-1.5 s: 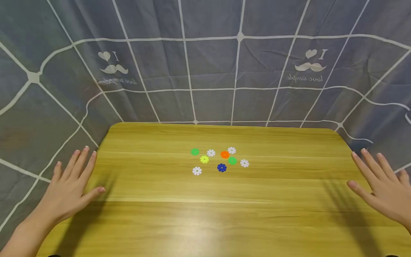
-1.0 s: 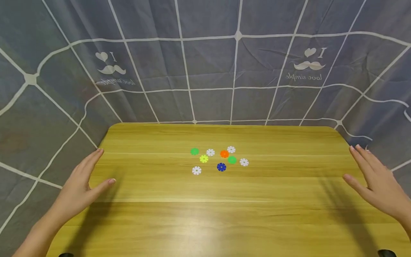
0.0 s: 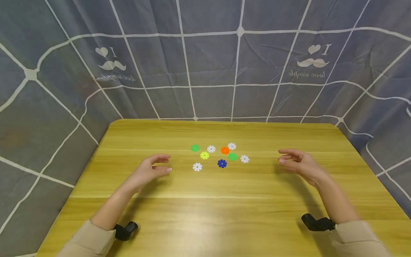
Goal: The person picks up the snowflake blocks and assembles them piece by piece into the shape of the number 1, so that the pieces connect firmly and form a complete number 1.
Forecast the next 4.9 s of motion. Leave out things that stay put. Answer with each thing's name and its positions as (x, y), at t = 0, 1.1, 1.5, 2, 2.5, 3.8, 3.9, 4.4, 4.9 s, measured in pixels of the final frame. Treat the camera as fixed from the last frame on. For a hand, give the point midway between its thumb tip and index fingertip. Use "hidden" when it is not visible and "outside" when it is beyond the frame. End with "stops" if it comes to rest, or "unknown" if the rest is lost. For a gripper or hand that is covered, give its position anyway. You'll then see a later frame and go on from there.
white snowflake block: (197, 167) (198, 167) (198, 167) (198, 166) (200, 167) (205, 171) (206, 172) (211, 175) (214, 180)
white snowflake block: (245, 159) (244, 158) (244, 157) (244, 158) (245, 159) (231, 165) (229, 166) (224, 171) (224, 176)
left hand: (168, 163) (196, 166) (197, 168) (197, 168) (198, 168) (204, 171) (205, 172) (210, 175) (213, 179)
right hand: (277, 156) (246, 155) (242, 158) (242, 160) (241, 160) (230, 165) (229, 166) (223, 171) (222, 177)

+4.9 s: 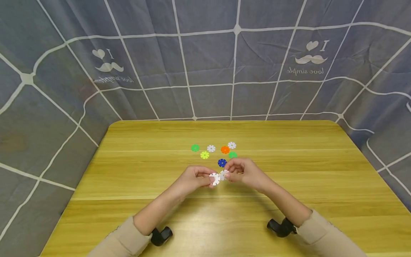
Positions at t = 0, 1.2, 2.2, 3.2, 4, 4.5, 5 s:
white snowflake block: (215, 179) (213, 186) (214, 188) (215, 193) (213, 189) stops
white snowflake block: (224, 175) (217, 182) (219, 181) (219, 183) (215, 178) stops
right hand: (223, 175) (218, 185) (219, 181) (217, 180) (233, 164) (235, 156) (234, 153)

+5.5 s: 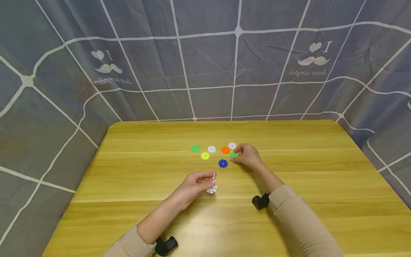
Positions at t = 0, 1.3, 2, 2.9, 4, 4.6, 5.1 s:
green snowflake block: (234, 155) (232, 159) (221, 169) (219, 172) (219, 172) (219, 173) (219, 176)
right hand: (231, 157) (232, 158) (220, 166) (218, 169) stops

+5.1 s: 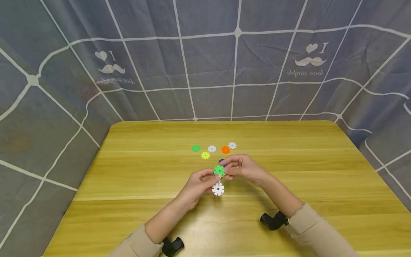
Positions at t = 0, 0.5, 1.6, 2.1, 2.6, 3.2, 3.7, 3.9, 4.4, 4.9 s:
white snowflake block: (218, 189) (216, 190) (214, 189) (211, 188) stops
right hand: (220, 169) (219, 170) (226, 164) (233, 156) (234, 150) (235, 145) (231, 143) (230, 145) (233, 146) (234, 149)

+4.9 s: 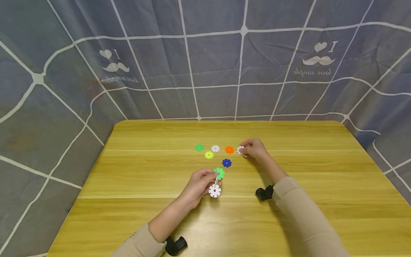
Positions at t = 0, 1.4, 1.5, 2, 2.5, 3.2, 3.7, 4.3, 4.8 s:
white snowflake block: (215, 191) (216, 193) (216, 192) (216, 192) (216, 193) (213, 195) (213, 196) (219, 199) (221, 197)
white snowflake block: (216, 180) (218, 182) (218, 182) (218, 182) (218, 183) (216, 184) (216, 185) (220, 187) (221, 187)
green snowflake block: (219, 173) (221, 175) (220, 175) (220, 175) (220, 176) (219, 178) (219, 179) (222, 181) (224, 180)
white snowflake block: (241, 150) (223, 164) (223, 164) (222, 165) (222, 165) (220, 168) (220, 169) (223, 171) (223, 170)
right hand: (238, 149) (222, 162) (221, 162) (219, 164) (218, 165) (217, 168) (216, 170) (219, 169) (220, 168)

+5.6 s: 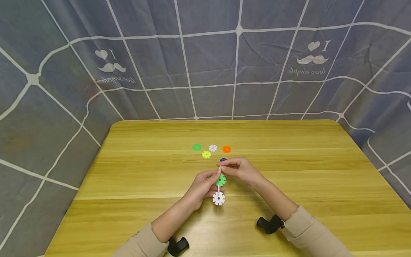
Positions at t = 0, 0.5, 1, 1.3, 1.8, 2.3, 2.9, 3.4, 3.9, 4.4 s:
left hand: (221, 174) (219, 175) (217, 173) stops
right hand: (218, 168) (218, 166) (226, 159) (226, 156) (223, 160) (221, 163) (223, 162) (221, 160) (219, 159) (218, 159)

